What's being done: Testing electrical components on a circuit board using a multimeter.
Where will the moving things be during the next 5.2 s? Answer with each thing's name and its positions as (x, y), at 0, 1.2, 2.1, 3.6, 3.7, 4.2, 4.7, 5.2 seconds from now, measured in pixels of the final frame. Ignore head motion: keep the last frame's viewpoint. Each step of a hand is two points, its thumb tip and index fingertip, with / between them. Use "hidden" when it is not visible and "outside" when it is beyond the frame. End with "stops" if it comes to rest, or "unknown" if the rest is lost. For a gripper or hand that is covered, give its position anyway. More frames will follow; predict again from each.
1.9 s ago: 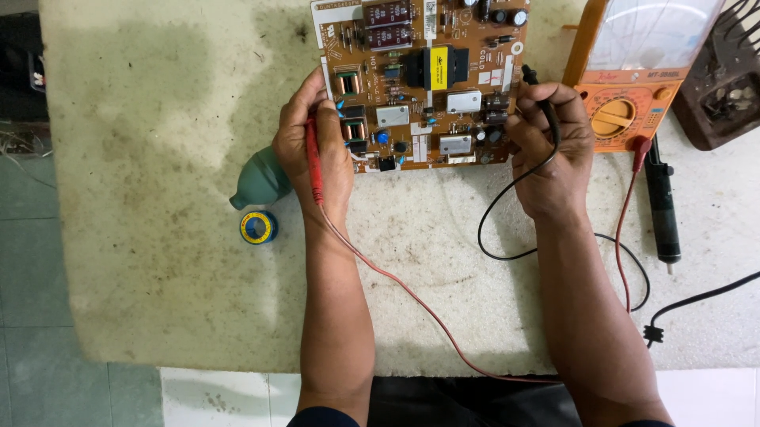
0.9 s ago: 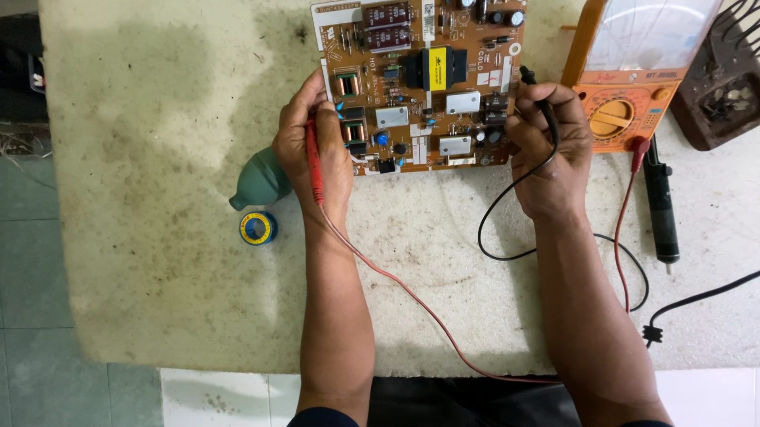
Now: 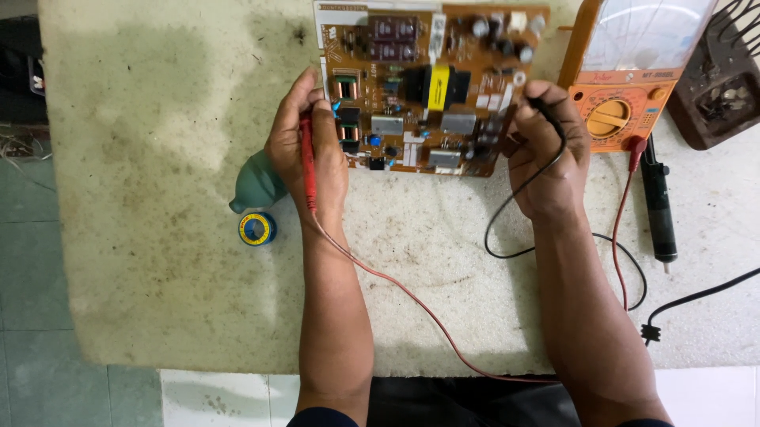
brown circuit board: (425, 88) (425, 56) (412, 85) (409, 104) stops
red multimeter probe: (308, 161) (319, 157) (315, 151) (337, 165) (337, 167) (333, 164) (234, 155) (275, 139)
black multimeter probe: (541, 109) (540, 115) (521, 150) (514, 119) (509, 115) (530, 130) stops
green rubber blower bulb: (260, 181) (260, 181) (260, 181) (260, 181) (260, 181) (260, 181) (169, 136) (227, 102)
left hand: (319, 103)/(312, 74) (356, 110)/(352, 82) (346, 103)/(330, 81) (352, 122)/(356, 104) (355, 133)/(366, 110) (342, 122)/(338, 95) (203, 118)/(205, 115) (264, 103)/(232, 75)
right hand: (523, 112)/(529, 94) (527, 118)/(522, 100) (489, 131)/(484, 142) (508, 126)/(497, 107) (510, 125)/(499, 110) (508, 132)/(521, 124) (518, 133)/(523, 125) (519, 126)/(529, 122)

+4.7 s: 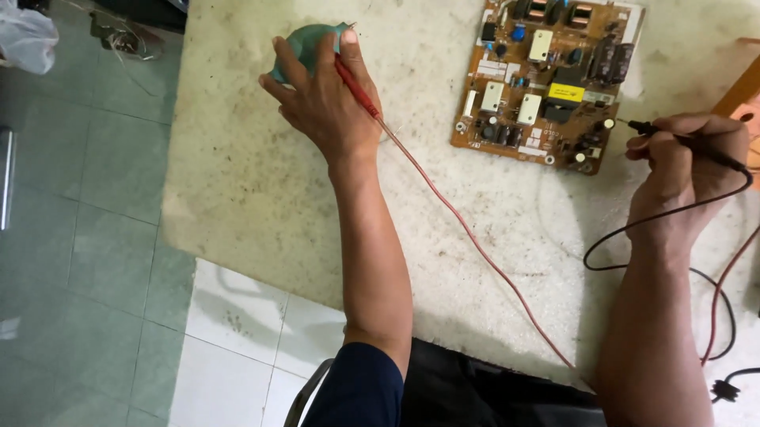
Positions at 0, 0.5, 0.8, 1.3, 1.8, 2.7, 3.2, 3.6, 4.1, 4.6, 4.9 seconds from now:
red multimeter probe: (356, 88) (396, 83) (443, 102) (435, 104) (422, 114) (456, 156) (481, 137) stops
green rubber blower bulb: (309, 51) (367, 33) (451, 46) (461, 49) (453, 57) stops
left hand: (348, 41)/(340, 41) (399, 43)/(381, 6) (476, 61)/(472, 23) (469, 54)/(456, 1) (451, 53)/(442, 8) (507, 121)/(523, 103) (508, 128)/(521, 112) (507, 129)/(518, 119) (507, 129)/(521, 123) stops
right hand: (663, 140)/(673, 134) (665, 134)/(681, 132) (676, 128)/(680, 123) (675, 127)/(682, 122) (677, 128)/(683, 122) (663, 133)/(684, 127) (671, 128)/(687, 125) (658, 126)/(673, 124) stops

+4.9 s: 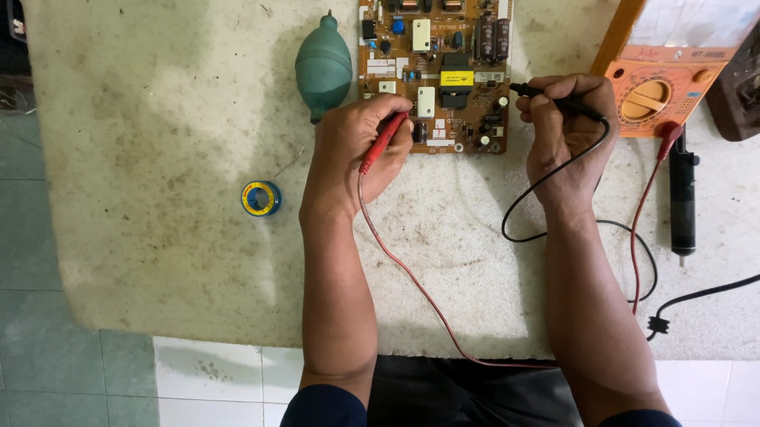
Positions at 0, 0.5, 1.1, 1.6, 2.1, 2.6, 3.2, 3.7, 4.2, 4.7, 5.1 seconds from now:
black multimeter probe: (556, 101) (556, 101) (556, 101) (557, 101) (556, 101) (556, 101) (556, 101) (556, 100) (556, 99) (556, 100) (572, 97)
left hand: (401, 131)/(415, 125) (399, 133)/(414, 121) (404, 127)/(414, 119) (400, 107)/(401, 94) (403, 115)/(416, 108) (404, 107)/(413, 108) (405, 106)/(415, 97) stops
right hand: (545, 99)/(553, 96) (545, 99)/(554, 96) (545, 100)/(554, 96) (546, 98)/(554, 96) (546, 99)/(555, 96) (547, 100)/(553, 96) (547, 98)/(554, 95) (546, 98)/(553, 94) (546, 100)/(552, 95) (546, 99)/(552, 94) (555, 94)/(574, 95)

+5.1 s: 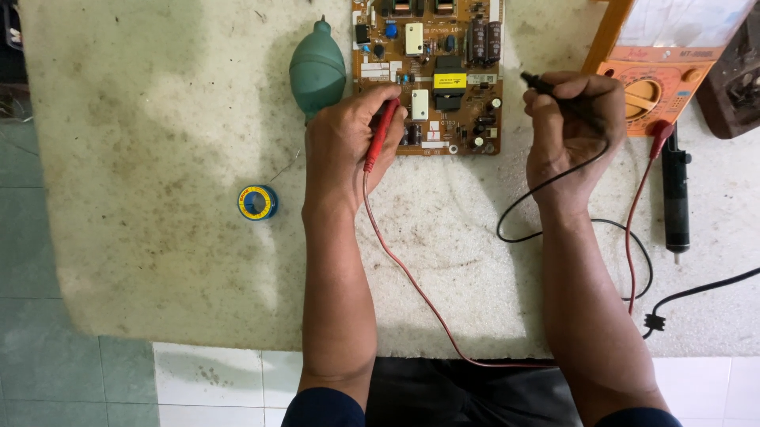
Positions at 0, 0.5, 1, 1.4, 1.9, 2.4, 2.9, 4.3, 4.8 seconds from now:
red multimeter probe: (381, 133) (380, 132) (380, 133) (375, 138) (410, 163) (418, 155) stops
black multimeter probe: (563, 98) (549, 108) (542, 108) (545, 109) (543, 109) (545, 109) (545, 108) (557, 105) (547, 107)
left hand: (400, 110)/(405, 98) (399, 110)/(407, 103) (400, 109)/(403, 99) (400, 116)/(404, 101) (449, 162)/(456, 141) (457, 152)/(461, 131) (457, 148)/(461, 130) stops
right hand: (547, 96)/(565, 97) (533, 104)/(544, 98) (527, 104)/(536, 99) (528, 102)/(537, 97) (526, 105)/(535, 99) (528, 105)/(535, 100) (528, 104)/(537, 99) (544, 95)/(544, 100) (527, 99)/(536, 98)

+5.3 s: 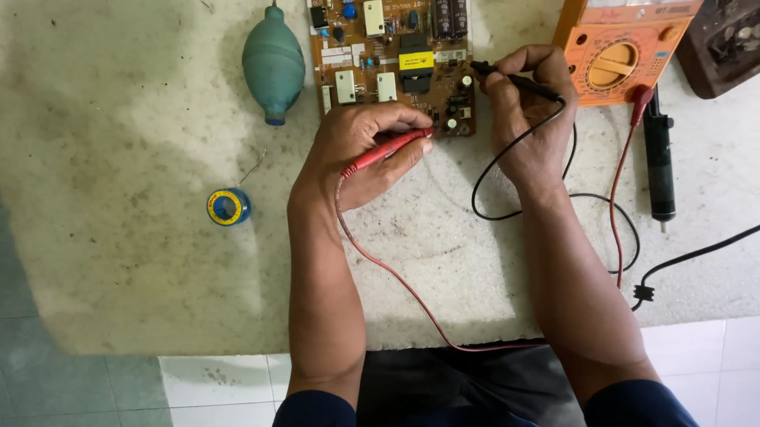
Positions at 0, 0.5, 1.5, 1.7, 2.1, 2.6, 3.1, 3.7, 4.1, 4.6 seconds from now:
red multimeter probe: (385, 151) (386, 146) (333, 78) (336, 78) (337, 75) (337, 73) (343, 75) stops
left hand: (426, 147)/(432, 126) (426, 142)/(431, 126) (359, 56)/(364, 40) (360, 56)/(365, 41) (362, 54)/(362, 37) (364, 53)/(360, 36) (370, 55)/(370, 37) (370, 57)/(373, 41) stops

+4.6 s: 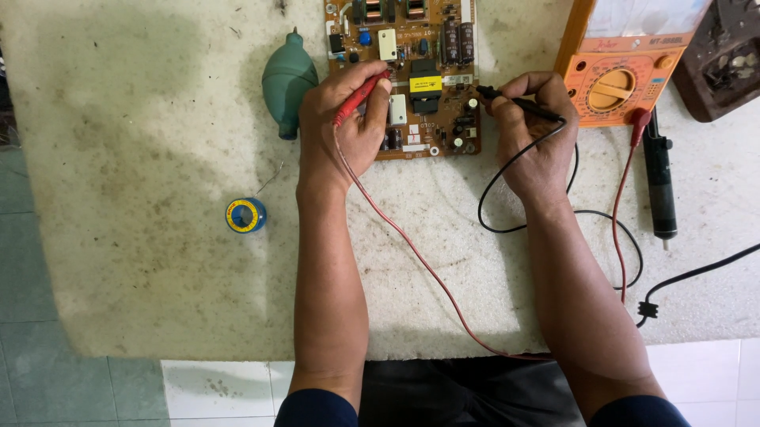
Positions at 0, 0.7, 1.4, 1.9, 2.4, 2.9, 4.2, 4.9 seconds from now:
red multimeter probe: (360, 96) (360, 95) (327, 132) (339, 130) stops
left hand: (384, 79)/(389, 67) (384, 80)/(386, 65) (356, 112)/(362, 108) (360, 114)/(366, 116) (364, 114)/(372, 120) (362, 112)/(370, 114) stops

